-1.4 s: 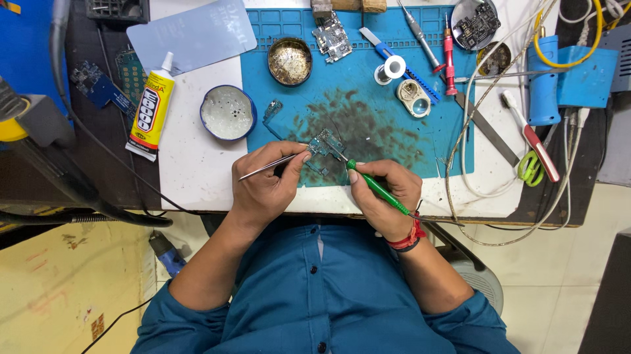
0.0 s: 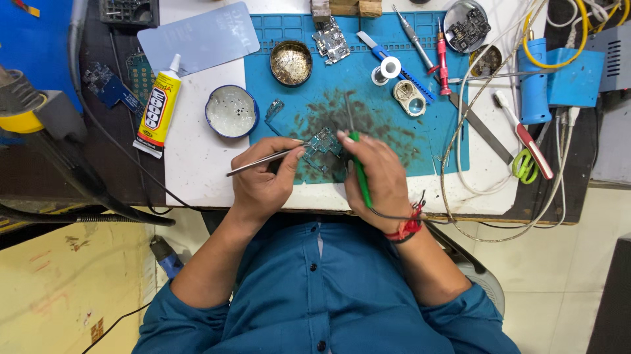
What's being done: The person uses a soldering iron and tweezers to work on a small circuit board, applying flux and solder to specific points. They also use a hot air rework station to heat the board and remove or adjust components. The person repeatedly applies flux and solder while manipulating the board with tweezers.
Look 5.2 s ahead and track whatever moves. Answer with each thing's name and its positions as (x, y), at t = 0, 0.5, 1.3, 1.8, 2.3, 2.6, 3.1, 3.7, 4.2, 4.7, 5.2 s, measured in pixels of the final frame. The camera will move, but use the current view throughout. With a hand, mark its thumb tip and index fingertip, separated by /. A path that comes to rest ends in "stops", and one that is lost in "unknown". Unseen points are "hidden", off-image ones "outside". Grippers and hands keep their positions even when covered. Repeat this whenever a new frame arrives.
green soldering iron: (358, 167) (337, 147) (331, 152) (369, 177) (367, 179) (367, 179) (368, 179) (368, 178) (366, 177) (369, 180) (372, 181)
metal tweezers: (265, 160) (250, 161) (241, 158) (264, 157) (264, 158) (265, 158) (265, 159) (265, 157) (263, 156) (261, 157) (260, 161)
small L-shaped circuit board: (319, 145) (307, 147) (303, 142) stops
left hand: (300, 149)/(296, 144) (291, 145)/(285, 140) (279, 141)/(274, 138) (298, 147)/(292, 147) (299, 147)/(293, 148) (299, 147)/(293, 148) (299, 147)/(293, 147) (300, 146)/(294, 148) (298, 146)/(292, 146) (296, 149)/(292, 149) (295, 153)/(289, 154)
right hand: (353, 167)/(347, 142) (341, 167)/(319, 125) (310, 167)/(317, 134) (360, 172)/(360, 161) (355, 173)/(359, 169) (355, 173)/(359, 169) (354, 172)/(358, 168) (353, 172)/(357, 168) (353, 171)/(357, 166) (354, 173)/(356, 167) (361, 175)/(362, 169)

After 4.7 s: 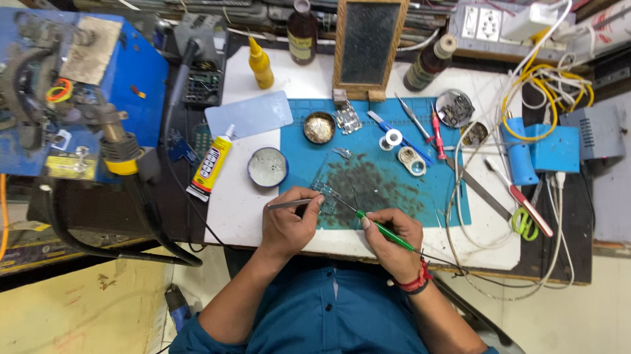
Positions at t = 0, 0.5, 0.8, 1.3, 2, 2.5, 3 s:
green soldering iron: (380, 227) (383, 229) (418, 242) (593, 224) outside outside outside
metal tweezers: (293, 203) (292, 205) (290, 204) (288, 201) (295, 200) (294, 196) (303, 194)
left hand: (321, 197)/(317, 198) (320, 199)/(315, 201) (319, 200)/(315, 201) (321, 193)/(317, 189) (329, 191)/(324, 187) (329, 188)/(323, 182) (333, 183)/(330, 180)
right hand: (367, 221)/(369, 216) (373, 224)/(374, 219) (406, 231)/(408, 227) (587, 210)/(593, 210) outside outside/(630, 146) outside

